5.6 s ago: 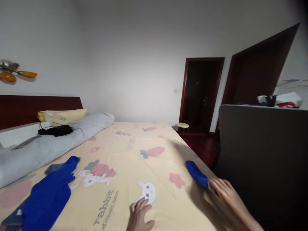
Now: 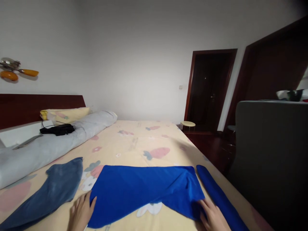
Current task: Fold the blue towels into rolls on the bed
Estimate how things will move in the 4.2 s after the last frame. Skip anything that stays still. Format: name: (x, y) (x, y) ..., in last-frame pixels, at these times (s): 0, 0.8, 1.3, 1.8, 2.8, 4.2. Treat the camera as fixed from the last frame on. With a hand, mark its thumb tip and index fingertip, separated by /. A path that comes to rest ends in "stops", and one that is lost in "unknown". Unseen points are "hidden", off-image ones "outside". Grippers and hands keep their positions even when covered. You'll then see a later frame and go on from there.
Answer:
blue towel with white tag: (147, 186) (148, 193) (149, 197) stops
left hand: (93, 197)/(92, 192) (79, 214)/(72, 215) (73, 220)/(67, 221) (98, 211)/(101, 203) (103, 203)/(103, 191) (146, 178)/(148, 170)
right hand: (201, 210)/(196, 200) outside unknown

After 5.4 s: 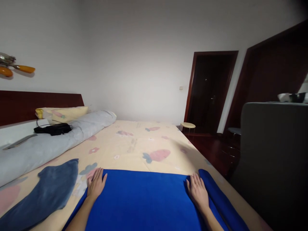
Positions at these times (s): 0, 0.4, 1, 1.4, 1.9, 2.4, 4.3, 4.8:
left hand: (106, 175)/(104, 168) (147, 205)/(148, 191) (81, 219)/(81, 203) (112, 214)/(109, 198) (114, 214)/(110, 199) (94, 218)/(98, 200) (149, 173)/(150, 172) (152, 169)/(150, 170)
right hand: (186, 181)/(191, 175) (147, 208)/(147, 192) (204, 222)/(200, 208) (178, 219)/(180, 201) (181, 227)/(179, 208) (194, 221)/(193, 206) unknown

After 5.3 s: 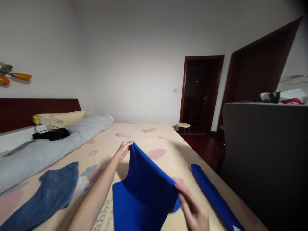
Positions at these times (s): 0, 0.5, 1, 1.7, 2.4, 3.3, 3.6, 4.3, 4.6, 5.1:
blue towel with white tag: (144, 189) (140, 168) (140, 168) (139, 169) (140, 155) (144, 187) (144, 192) stops
left hand: (135, 142)/(132, 144) (113, 135)/(114, 135) (112, 143)/(111, 139) (112, 143)/(106, 147) (119, 133)/(116, 134) (115, 213)/(114, 217) (111, 225)/(112, 229) (140, 214)/(138, 198) (121, 221)/(121, 204) (137, 195)/(136, 185)
right hand: (179, 197)/(174, 188) (172, 143)/(170, 138) (166, 141)/(166, 138) (163, 139)/(167, 144) (159, 133)/(160, 133) (172, 215)/(173, 218) (177, 226)/(176, 227) (145, 213)/(145, 198) (161, 214)/(164, 197) (146, 192)/(147, 183)

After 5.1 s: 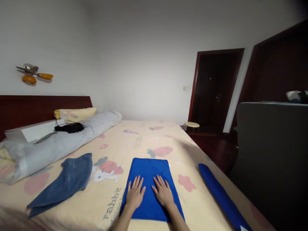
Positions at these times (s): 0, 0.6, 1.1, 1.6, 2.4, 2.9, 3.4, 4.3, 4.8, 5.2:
left hand: (145, 186)/(144, 177) (148, 175)/(150, 167) (144, 171)/(146, 162) (143, 165)/(139, 159) (148, 192)/(151, 182) (120, 210)/(128, 199) (117, 214)/(128, 210) (121, 213)/(122, 213) (120, 203)/(125, 197) (142, 218)/(147, 201)
right hand: (153, 185)/(154, 176) (150, 176)/(149, 169) (153, 170)/(152, 164) (161, 165)/(164, 161) (150, 193)/(149, 182) (178, 212)/(176, 196) (180, 218)/(175, 212) (180, 211)/(178, 211) (181, 206)/(176, 197) (158, 219)/(154, 202)

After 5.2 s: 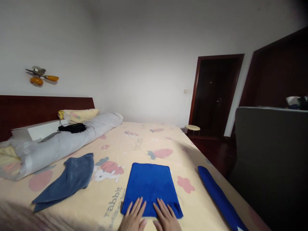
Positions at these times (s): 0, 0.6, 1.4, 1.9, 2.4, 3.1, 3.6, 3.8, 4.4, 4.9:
blue towel with white tag: (151, 189) (151, 189) (152, 181) (151, 183) (151, 188) (151, 187) (151, 189) (151, 189) (150, 194) (150, 192)
left hand: (142, 219)/(147, 202) (120, 213)/(133, 206) (140, 199)/(145, 187) (126, 200)/(134, 188) (124, 203)/(131, 196) (145, 209)/(152, 193) (130, 208)/(137, 192) (125, 206)/(135, 192) (122, 207)/(130, 196) (126, 193)/(127, 184)
right hand: (157, 220)/(153, 203) (179, 216)/(173, 206) (156, 202)/(152, 188) (173, 204)/(169, 190) (177, 203)/(174, 201) (154, 207)/(149, 190) (170, 208)/(164, 193) (177, 208)/(169, 193) (178, 205)/(174, 203) (176, 195)/(174, 191)

